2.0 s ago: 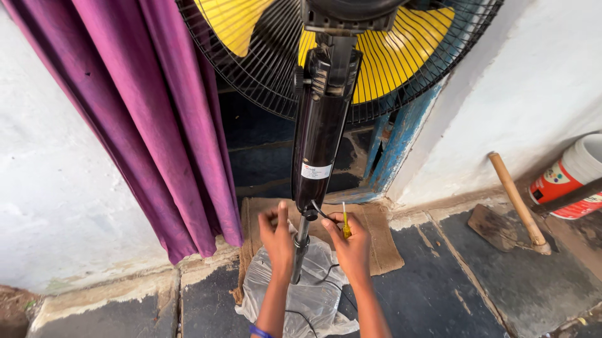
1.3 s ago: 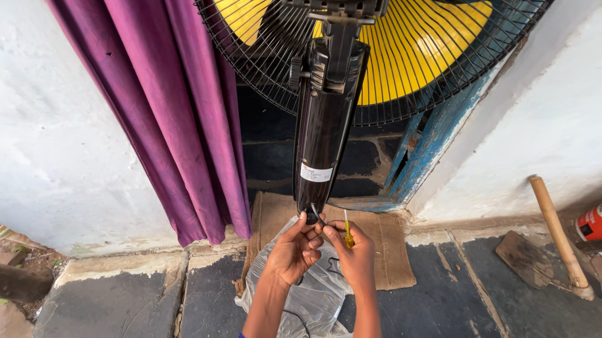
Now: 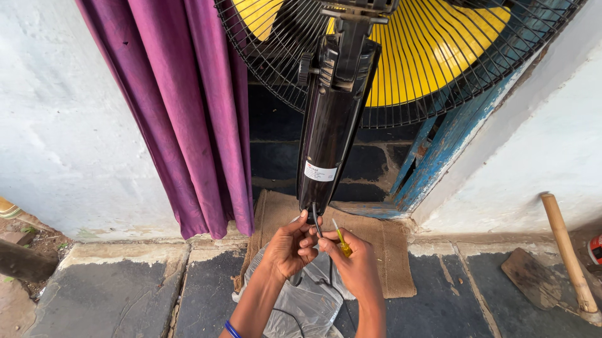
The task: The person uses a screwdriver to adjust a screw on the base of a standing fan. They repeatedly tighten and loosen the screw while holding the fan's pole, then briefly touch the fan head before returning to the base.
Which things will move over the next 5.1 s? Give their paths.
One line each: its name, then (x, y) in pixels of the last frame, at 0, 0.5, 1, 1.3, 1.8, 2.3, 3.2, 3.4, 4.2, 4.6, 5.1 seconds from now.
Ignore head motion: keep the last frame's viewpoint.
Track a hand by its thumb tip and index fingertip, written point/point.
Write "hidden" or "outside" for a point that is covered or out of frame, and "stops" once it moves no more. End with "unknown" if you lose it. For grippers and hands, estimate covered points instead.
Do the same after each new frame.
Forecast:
yellow-handled screwdriver: (343, 242) (336, 242) (336, 243) (336, 241) (362, 240) stops
black power cord: (320, 233) (319, 236) (318, 237) (319, 236) (332, 227) stops
left hand: (303, 210)/(318, 222) (309, 208)/(300, 203) (312, 205)/(300, 202) (311, 201)/(300, 199) (300, 220)/(317, 228) (309, 208)/(330, 219) (312, 210)/(320, 229) (307, 209)/(295, 212) (311, 217)/(305, 189) (298, 220)/(322, 232) (305, 212)/(328, 222)
right hand: (321, 242)/(322, 239) (317, 245)/(320, 242) (318, 244)/(320, 240) (320, 244)/(321, 241) (338, 235)/(340, 228) (339, 235)/(341, 229) stops

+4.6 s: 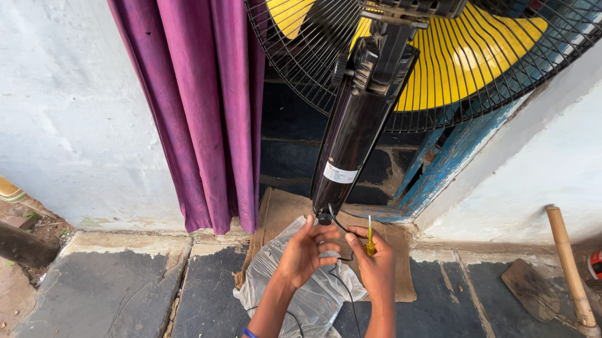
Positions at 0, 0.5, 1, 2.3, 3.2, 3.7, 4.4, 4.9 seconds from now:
yellow-handled screwdriver: (370, 239) (370, 241) (368, 243) (368, 243) (364, 245) (341, 222) (343, 223) (351, 225)
black knob with long metal bolt: (340, 70) (340, 70) (340, 70) (340, 70) (340, 70) (340, 70) (340, 70) (356, 77)
black power cord: (342, 227) (345, 229) (343, 231) (343, 231) (345, 236) hidden hidden (333, 260)
black standing fan with yellow blades: (367, 100) (367, 100) (367, 100) (367, 100) (374, 98) (367, 111) (371, 119) (373, 116)
left hand: (307, 219)/(331, 232) (316, 210)/(338, 222) (323, 210)/(328, 226) (316, 215)/(329, 224) (371, 164)/(354, 127) (374, 166)/(346, 132) (385, 176)/(345, 146) (355, 107)/(347, 54)
right hand: (348, 235)/(350, 229) (348, 237)/(350, 233) (347, 238)/(349, 234) (346, 239)/(348, 234) (342, 242)/(343, 234) (305, 225)/(336, 202) (304, 241)/(332, 210) (321, 229)/(343, 200)

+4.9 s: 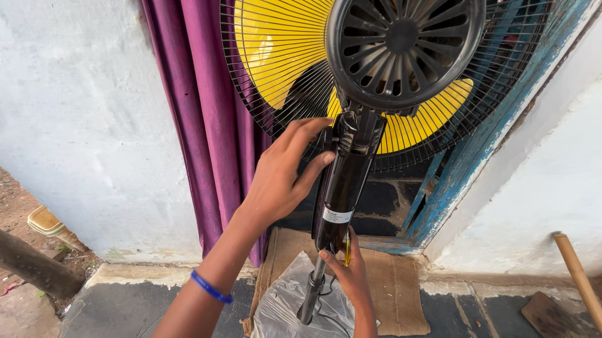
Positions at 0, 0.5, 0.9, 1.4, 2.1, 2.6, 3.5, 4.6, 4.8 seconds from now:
yellow-handled screwdriver: (348, 249) (347, 248) (347, 248) (346, 249) (347, 248) (358, 247) (384, 153) stops
black knob with long metal bolt: (326, 139) (322, 135) (325, 134) (319, 135) (322, 134) (313, 131) (308, 136) stops
left hand: (330, 156)/(323, 122) (331, 137)/(326, 123) (326, 123)/(326, 119) (334, 146)/(322, 118) (328, 153)/(327, 121) (327, 135)/(319, 114) (316, 126)/(313, 115) (322, 155)/(314, 116) (319, 156)/(326, 129)
right hand: (321, 252)/(342, 227) (321, 251)/(343, 226) (321, 250)/(344, 226) (321, 251)/(342, 226) (322, 251)/(343, 227) (330, 250)/(358, 231) (349, 146)/(377, 115) stops

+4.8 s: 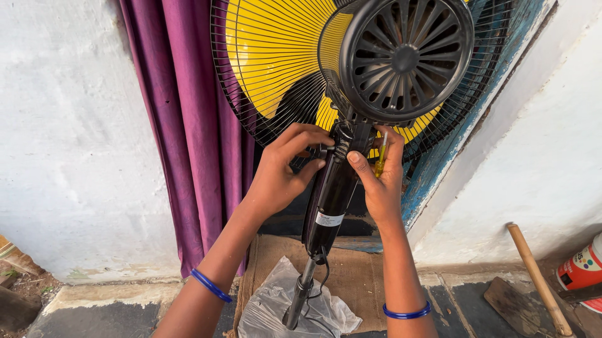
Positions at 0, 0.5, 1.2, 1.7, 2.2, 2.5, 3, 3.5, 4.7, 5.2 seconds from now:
yellow-handled screwdriver: (380, 158) (380, 157) (378, 158) (377, 166) (350, 250) (345, 259) (337, 262) (364, 263) (370, 261) (371, 259)
black knob with long metal bolt: (321, 148) (320, 146) (310, 149) (279, 220) (284, 261) (291, 268) (303, 278) (304, 277) (309, 274) (318, 276)
black power cord: (327, 272) (327, 272) (327, 272) (327, 272) (327, 272) (319, 259) (321, 245) (331, 251) (340, 242) (341, 242)
left hand: (323, 163)/(331, 137) (328, 150)/(316, 120) (305, 137)/(315, 139) (279, 186)/(281, 206) (297, 251)/(297, 249) (307, 256)/(313, 263) (308, 250)/(322, 261) (307, 247)/(323, 257) (314, 245)/(325, 255) (308, 249)/(329, 246)
right hand: (354, 152)/(372, 125) (353, 153)/(372, 127) (352, 153)/(370, 127) (353, 159)/(373, 126) (329, 244)/(338, 230) (328, 252)/(330, 252) (330, 255)/(333, 249) (340, 262)/(343, 262) (347, 252)/(348, 247) (348, 250)/(350, 246)

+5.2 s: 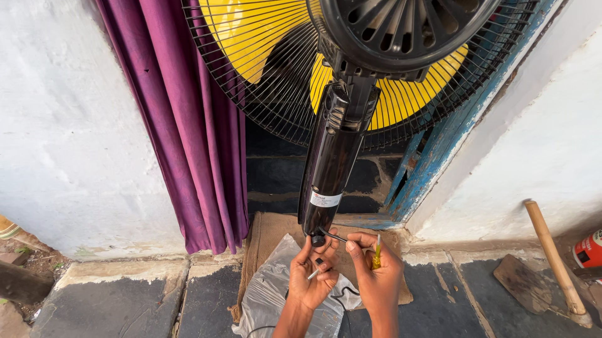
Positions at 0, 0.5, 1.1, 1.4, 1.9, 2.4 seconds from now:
yellow-handled screwdriver: (377, 253) (375, 255) (355, 258) (349, 256) (349, 250) (346, 250)
black knob with long metal bolt: (317, 269) (309, 267) (305, 271) stops
black power cord: (340, 238) (339, 241) (333, 256) (330, 255) (325, 249) (323, 249)
left hand: (306, 238)/(329, 235) (306, 234)/(322, 242) (312, 235)/(327, 252) (311, 236)/(319, 251) stops
right hand: (351, 243)/(353, 237) (349, 245)/(351, 239) (337, 266)/(340, 256) (332, 263)/(334, 255) (328, 253)/(328, 247) (325, 252)/(327, 249)

